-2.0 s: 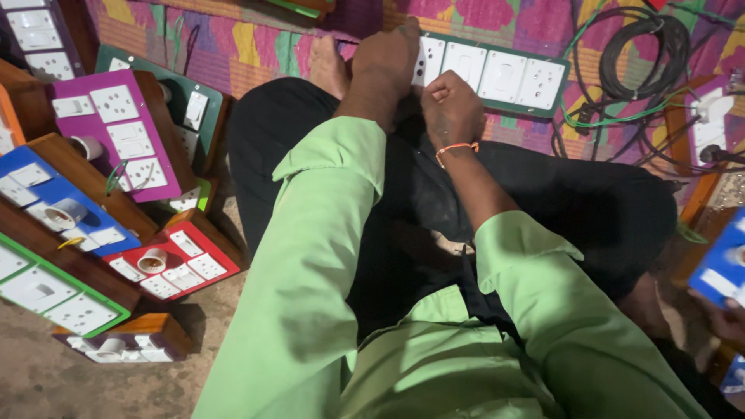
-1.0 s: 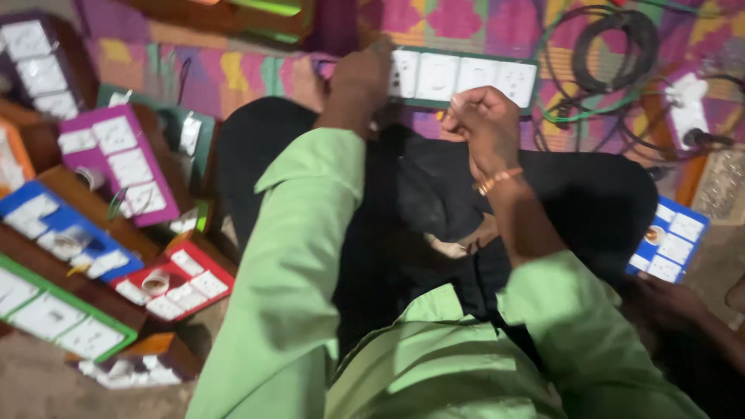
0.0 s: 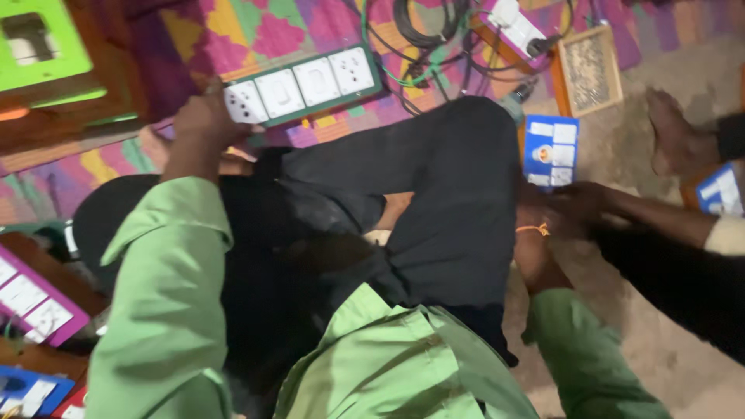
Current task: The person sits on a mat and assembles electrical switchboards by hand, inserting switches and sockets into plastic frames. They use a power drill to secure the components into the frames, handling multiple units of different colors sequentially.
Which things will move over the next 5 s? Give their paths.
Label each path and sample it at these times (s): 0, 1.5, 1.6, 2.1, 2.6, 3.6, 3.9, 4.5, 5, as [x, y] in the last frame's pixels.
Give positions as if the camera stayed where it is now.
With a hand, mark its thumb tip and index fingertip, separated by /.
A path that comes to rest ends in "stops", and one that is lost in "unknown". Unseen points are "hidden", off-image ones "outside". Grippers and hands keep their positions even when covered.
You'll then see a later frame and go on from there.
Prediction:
teal power drill: [514, 102] [546, 68] [473, 88] [428, 62] [424, 70] [423, 68] [419, 69] [412, 68] [407, 67]
left hand: [260, 132]/[215, 79] [264, 139]/[248, 79] [264, 137]/[248, 79] [266, 135]/[247, 80] [264, 133]/[247, 81] [266, 135]/[246, 77] [267, 135]/[247, 81] stops
right hand: [498, 217]/[504, 212] [559, 178]/[538, 150] [518, 168]/[506, 144] [465, 100]/[472, 102] [452, 99]/[467, 111] [452, 88]/[463, 103] [447, 96]/[457, 104] [434, 98]/[453, 108] [427, 102]/[463, 111]

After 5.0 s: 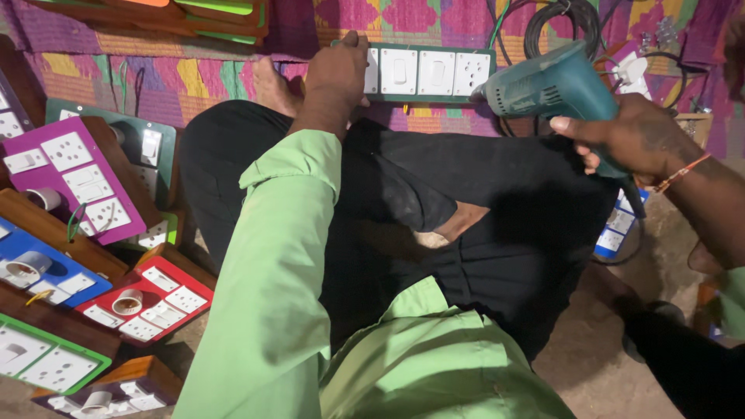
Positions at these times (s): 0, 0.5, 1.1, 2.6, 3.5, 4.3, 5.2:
teal power drill: [551, 88] [543, 88] [546, 86] [575, 37] [570, 37] [570, 16] [593, 24]
left hand: [359, 86]/[360, 42] [359, 93]/[360, 50] [360, 103]/[360, 49] [361, 100]/[362, 50] [361, 98]/[361, 50] [362, 103]/[361, 51] [360, 99]/[363, 57]
right hand: [553, 128]/[581, 148] [551, 133]/[590, 152] [554, 129]/[586, 144] [594, 61]/[594, 78] [589, 61]/[591, 79] [576, 47]/[596, 73] [607, 54]/[598, 69]

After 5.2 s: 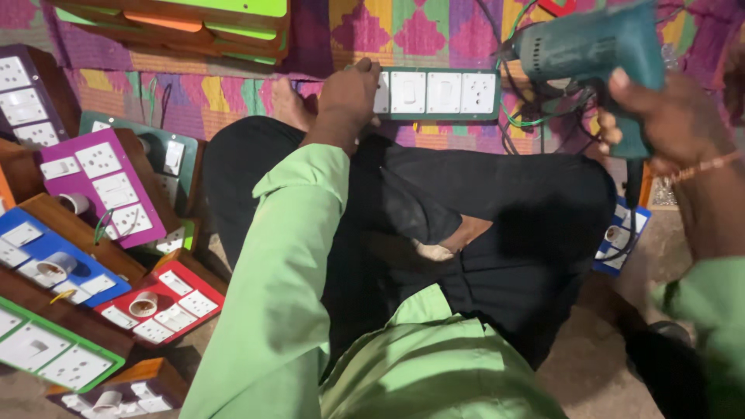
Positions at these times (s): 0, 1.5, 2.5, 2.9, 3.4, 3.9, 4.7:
dark green four-module switchboard: [425, 93] [442, 93] [442, 91] [442, 92] [445, 93] [445, 93] [432, 89]
teal power drill: [591, 49] [454, 32] [448, 34] [446, 26] [448, 20] [444, 21] [496, 89]
left hand: [370, 114]/[374, 75] [385, 111]/[369, 51] [382, 98]/[370, 60] [378, 83]/[371, 64] [384, 94]/[372, 63] [381, 87]/[374, 67] [385, 99]/[379, 48]
right hand: [606, 77]/[598, 90] [470, 62]/[486, 82] [461, 68]/[482, 85] [455, 61]/[489, 82] [456, 50]/[504, 72] [451, 51]/[486, 51] [517, 133]/[515, 142]

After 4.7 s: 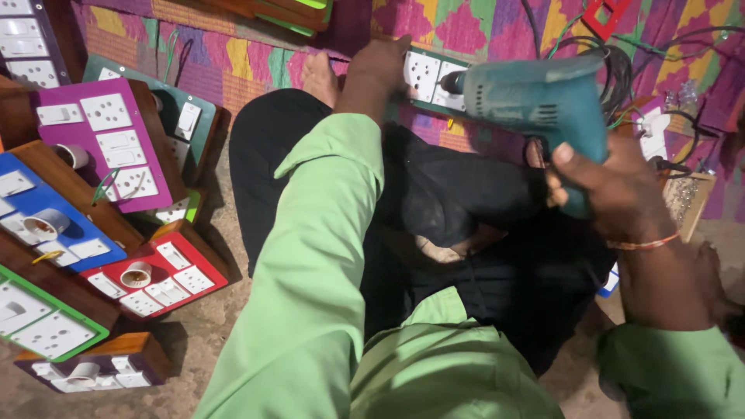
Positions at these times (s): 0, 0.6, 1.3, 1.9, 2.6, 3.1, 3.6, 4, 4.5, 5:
dark green four-module switchboard: [456, 88] [455, 78] [451, 76] [448, 74] [445, 73] [436, 70] [428, 69] [434, 67] [473, 90] [472, 88]
teal power drill: [541, 99] [502, 111] [499, 104] [496, 104] [490, 97] [486, 88] [481, 83] [490, 95] [661, 208] [613, 224]
left hand: [407, 91]/[409, 37] [404, 84]/[414, 36] [403, 68]/[413, 43] [403, 71]/[414, 42] [408, 47]/[415, 43] [410, 48]/[414, 44] [408, 52]/[411, 46] [406, 49]/[414, 37] [431, 81]/[436, 35] [437, 111]/[473, 50]
right hand: [557, 147]/[549, 155] [518, 151]/[519, 165] [519, 142]/[520, 154] [513, 141]/[518, 156] [502, 136]/[515, 151] [493, 130]/[523, 150] [482, 126]/[517, 141] [497, 134]/[511, 149] [611, 266]/[638, 258] [571, 270]/[616, 254]

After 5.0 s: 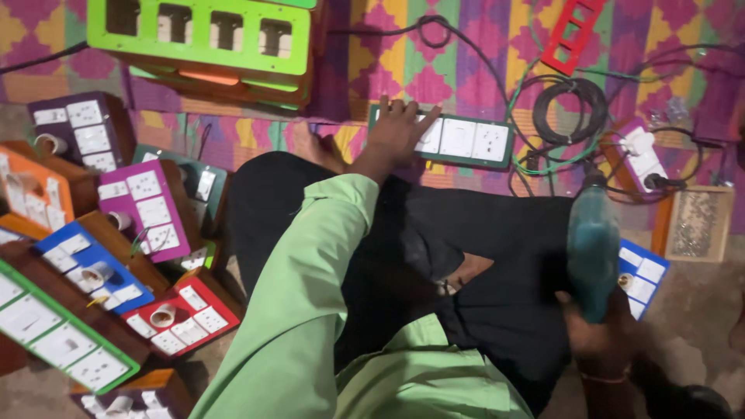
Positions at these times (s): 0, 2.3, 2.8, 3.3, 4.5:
dark green four-module switchboard: [442, 135] outside [5, 355] hidden hidden
teal power drill: [594, 247] [592, 222] [579, 239] [575, 250] [522, 280]
blue switchboard with bulb holder: [634, 280] [634, 280] [634, 280] [634, 280] [609, 274]
left hand: [415, 158]/[437, 105] [38, 337]/outside [65, 333]/[15, 340] [205, 218]/[178, 197] [488, 272]/[488, 251]
right hand: [561, 296]/[602, 277] [551, 244]/[589, 220] [546, 282]/[587, 259] [546, 297]/[597, 271] [658, 279]/[662, 296]

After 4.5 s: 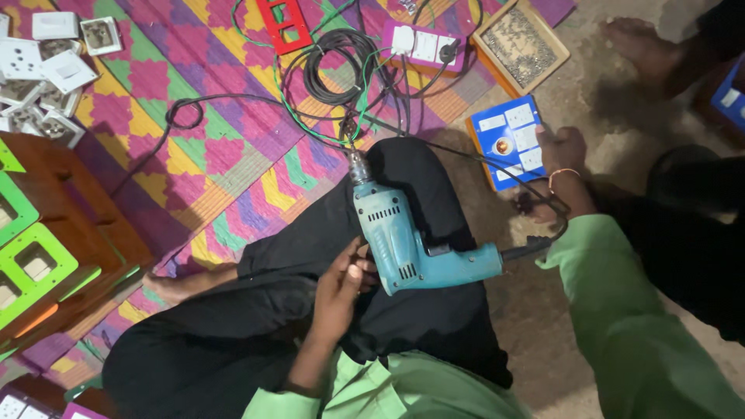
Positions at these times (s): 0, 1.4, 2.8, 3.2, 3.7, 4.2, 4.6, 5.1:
teal power drill: [398, 242] [396, 243] [393, 240] [386, 245] [398, 241] [403, 197] [406, 215] [393, 213]
blue switchboard with bulb holder: [510, 143] [458, 184] [479, 188] [531, 116] [443, 18] [201, 167] [238, 190] [216, 212]
left hand: [356, 268]/[360, 241] [346, 252]/[363, 250] [355, 253]/[366, 245] [363, 262]/[362, 232] [398, 274]/[365, 217] [406, 267]/[398, 236] [395, 298]/[385, 256] [394, 269]/[379, 215]
right hand: [535, 120]/[555, 126] [469, 175]/[474, 188] [510, 190]/[507, 181] [569, 122]/[566, 107] [480, 2]/outside [218, 161]/[218, 159] [238, 192]/[241, 193] [217, 274]/[233, 264]

